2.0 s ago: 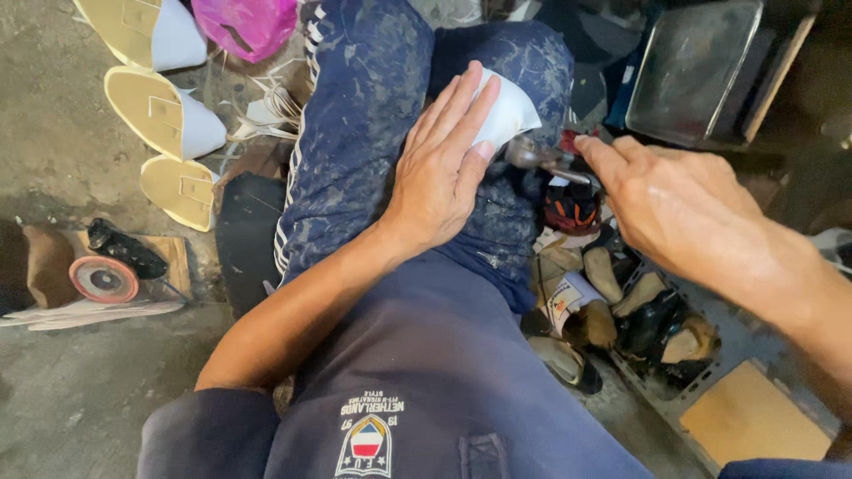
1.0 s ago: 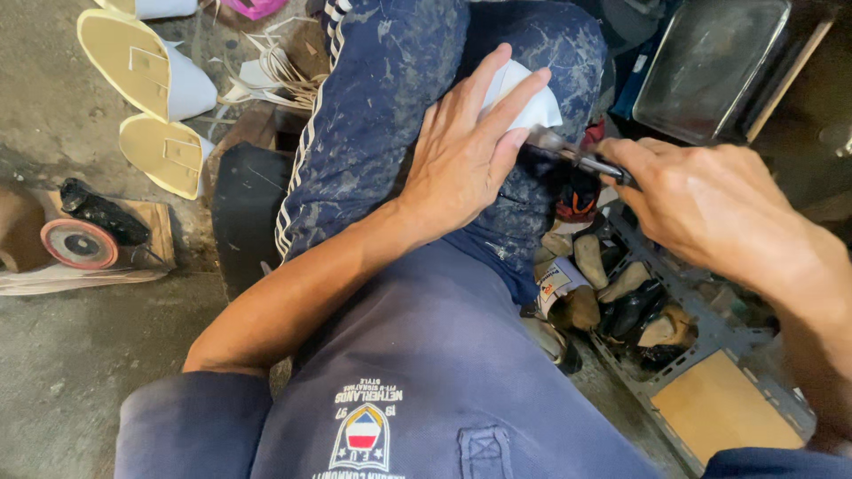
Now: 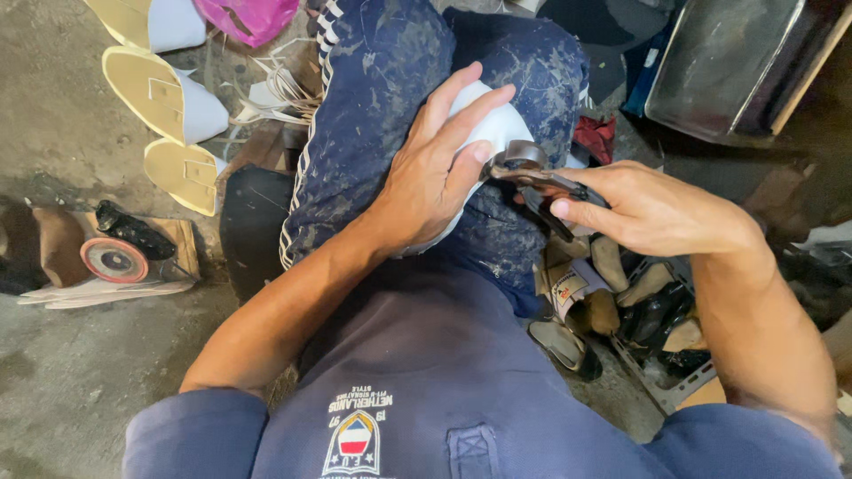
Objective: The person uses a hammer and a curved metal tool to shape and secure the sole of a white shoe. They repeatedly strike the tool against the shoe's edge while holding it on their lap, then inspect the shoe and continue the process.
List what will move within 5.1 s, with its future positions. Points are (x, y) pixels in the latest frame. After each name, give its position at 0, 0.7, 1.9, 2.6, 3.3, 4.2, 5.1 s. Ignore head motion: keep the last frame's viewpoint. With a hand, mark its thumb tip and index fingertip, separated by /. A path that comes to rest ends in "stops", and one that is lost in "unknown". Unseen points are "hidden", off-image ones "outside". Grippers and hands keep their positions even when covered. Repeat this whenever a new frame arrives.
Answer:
white shoe on a last: (485, 133) (498, 136) (503, 139) (503, 139) (510, 129) (513, 135) (514, 136)
metal lasting pliers: (543, 186) (562, 200) (551, 208) (544, 210) (554, 190) (562, 195) (552, 207)
left hand: (478, 144)/(505, 94) (505, 159)/(525, 117) (511, 160)/(535, 116) (513, 165)/(529, 120) (513, 147)/(530, 105) (520, 156)/(535, 113) (526, 161)/(536, 110)
right hand: (558, 210)/(552, 207) (627, 224)/(592, 180) (571, 247)/(570, 197) (552, 241)/(551, 199) (569, 224)/(565, 180) (589, 231)/(577, 186) (555, 240)/(558, 205)

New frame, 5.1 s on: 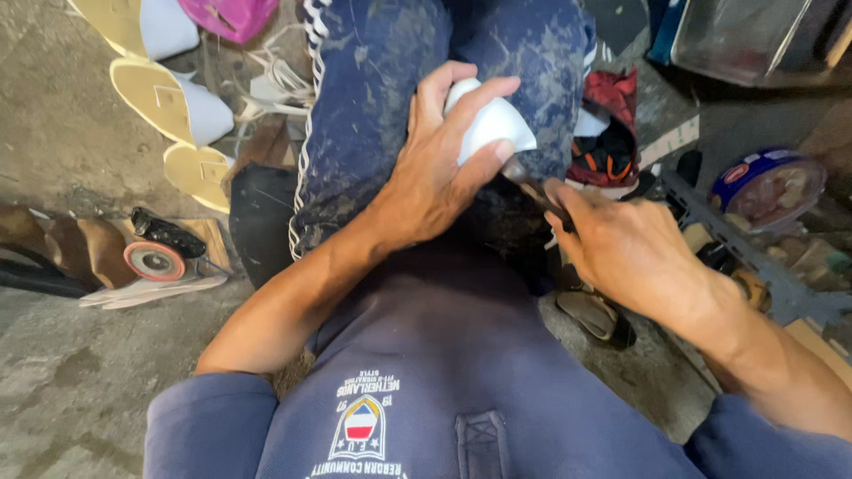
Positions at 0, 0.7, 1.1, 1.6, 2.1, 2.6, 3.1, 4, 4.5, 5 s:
white shoe on a last: (487, 128) (489, 144) (476, 139) (457, 166) (440, 159) (441, 178) (440, 192) (424, 194) (434, 169) (434, 156)
metal lasting pliers: (541, 196) (530, 205) (480, 245) stops
cobbler's hammer with wooden handle: hidden hidden hidden hidden (569, 76) (654, 188) (602, 236) (527, 191) (583, 232) (587, 210)
left hand: (500, 153)/(510, 96) (496, 157)/(513, 107) (494, 155)/(507, 108) (488, 160)/(477, 91) (478, 155)/(419, 55) (476, 150)/(479, 88) (475, 152)/(475, 91) (463, 147)/(467, 90) (464, 147)/(460, 87) (473, 144)/(469, 85)
right hand: (551, 227)/(552, 189) (534, 228)/(515, 236) (529, 253)/(512, 214) (719, 12)/(682, 67) (554, 127)/(555, 124) (621, 224)/(613, 185) (530, 233)/(531, 209) (495, 206)/(506, 188) (516, 228)/(535, 210) (522, 211)/(534, 193)

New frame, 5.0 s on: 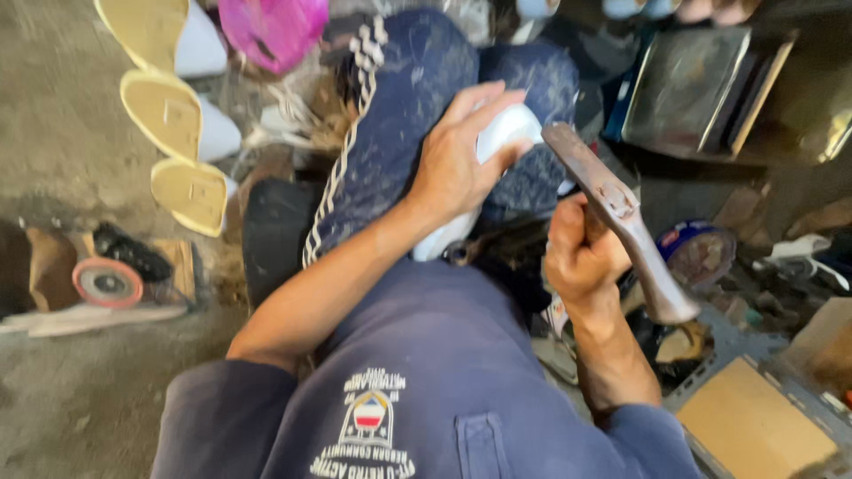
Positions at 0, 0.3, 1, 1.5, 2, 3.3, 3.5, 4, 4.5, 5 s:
white shoe on a last: (485, 160) (483, 176) (480, 162) (480, 169) (475, 170) (474, 172) (471, 172) (479, 164) (484, 167) (480, 176)
cobbler's hammer with wooden handle: (612, 208) (609, 228) (585, 217) (634, 265) (611, 199) (615, 197) (592, 196) (734, 261) (677, 205) (626, 217)
left hand: (521, 150)/(521, 104) (518, 150)/(522, 103) (542, 133)/(540, 64) (500, 197)/(489, 138) (506, 196)/(498, 131) (508, 198)/(499, 133) (501, 199)/(500, 129) (509, 193)/(497, 130) stops
right hand: (558, 208)/(564, 196) (559, 205)/(572, 186) (560, 239)/(566, 215) (611, 264)/(619, 238) (584, 206)/(586, 203) (568, 195)/(575, 198) (583, 203)/(588, 185) (643, 216)/(621, 223) (640, 210)/(640, 196) (604, 194)/(619, 193)

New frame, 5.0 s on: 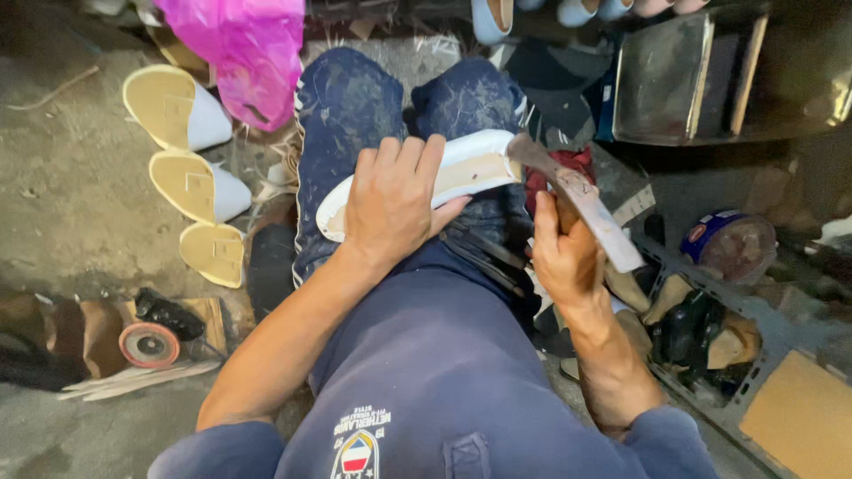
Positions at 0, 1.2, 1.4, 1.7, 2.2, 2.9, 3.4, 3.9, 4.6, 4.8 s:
white shoe on a last: (429, 178) (477, 147) (480, 139) (498, 125) (489, 117) (436, 181) (429, 182) (425, 185) (447, 178) (440, 176)
cobbler's hammer with wooden handle: (575, 194) (603, 169) (627, 149) (628, 125) (618, 107) (563, 155) (506, 149) hidden hidden hidden
left hand: (467, 194)/(436, 130) (517, 164)/(496, 104) (525, 150)/(498, 94) (522, 142)/(510, 77) (513, 128)/(500, 67) (466, 127)/(443, 80) (460, 130)/(442, 77) (431, 121)/(465, 75) (465, 135)/(472, 90) (470, 119)/(463, 96)
right hand: (547, 175)/(565, 173) (576, 180)/(583, 157) (610, 155)/(596, 182) (607, 131)/(588, 159) (593, 116)/(580, 151) (526, 149)/(532, 153) (477, 135)/(493, 130) outside (494, 116)/(478, 98) (493, 145)/(494, 103)

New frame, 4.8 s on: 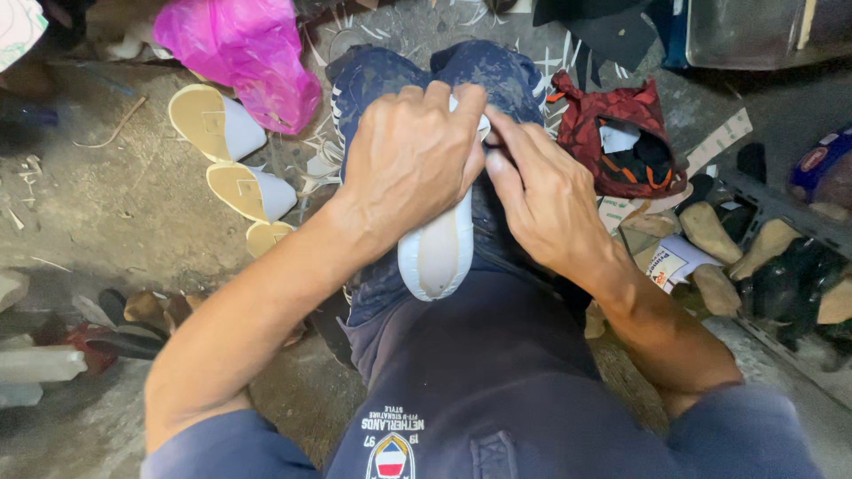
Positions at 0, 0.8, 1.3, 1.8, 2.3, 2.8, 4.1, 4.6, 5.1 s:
white shoe on a last: (442, 202) (446, 268) (452, 299) (357, 211) (324, 238) (372, 231) (338, 221) (319, 235) (320, 231)
metal lasting pliers: (533, 260) (595, 272) (550, 209) (501, 255) (422, 230) (483, 255) (492, 246) (418, 273) (440, 226)
left hand: (470, 133)/(457, 109) (461, 291)/(434, 260) (488, 327)/(386, 350) (345, 224)/(304, 178) (303, 285)/(303, 206) (394, 274)/(389, 215) (347, 256)/(314, 201) (302, 280)/(311, 206) (313, 266)/(323, 197)
right hand: (497, 161)/(494, 111) (581, 291)/(558, 269) (517, 236)/(523, 253) (496, 278)/(506, 272) (432, 273)/(405, 248) (577, 266)/(552, 252) (488, 277)/(474, 256) (420, 320)/(386, 291) (491, 260)/(462, 216)

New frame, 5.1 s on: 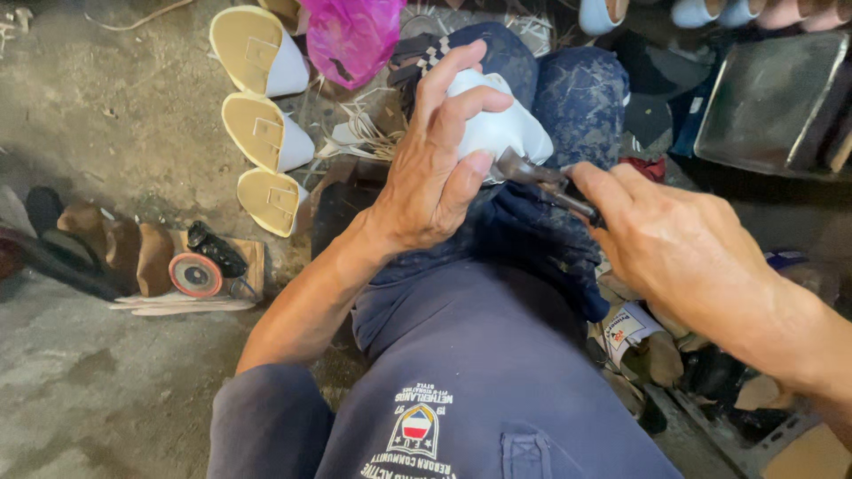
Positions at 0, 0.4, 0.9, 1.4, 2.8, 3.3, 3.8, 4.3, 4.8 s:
white shoe on a last: (495, 128) (489, 132) (499, 137) (498, 138) (502, 127) (505, 129) (510, 128) (513, 123) (522, 129)
metal lasting pliers: (549, 184) (560, 208) (552, 196) (536, 224) (536, 228) (539, 205) (515, 225) (519, 198) (513, 228)
left hand: (481, 157)/(503, 100) (489, 166)/(510, 113) (497, 162)/(506, 112) (496, 171)/(513, 124) (502, 171)/(518, 130) (494, 166)/(505, 128) (503, 166)/(513, 133) (490, 152)/(494, 114) (507, 166)/(508, 123)
right hand: (592, 226)/(583, 176) (607, 219)/(592, 191) (587, 226)/(574, 175) (556, 249)/(554, 207) (567, 253)/(561, 206) (566, 226)/(553, 187) (531, 246)/(529, 205) (534, 216)/(524, 193) (539, 253)/(532, 212)

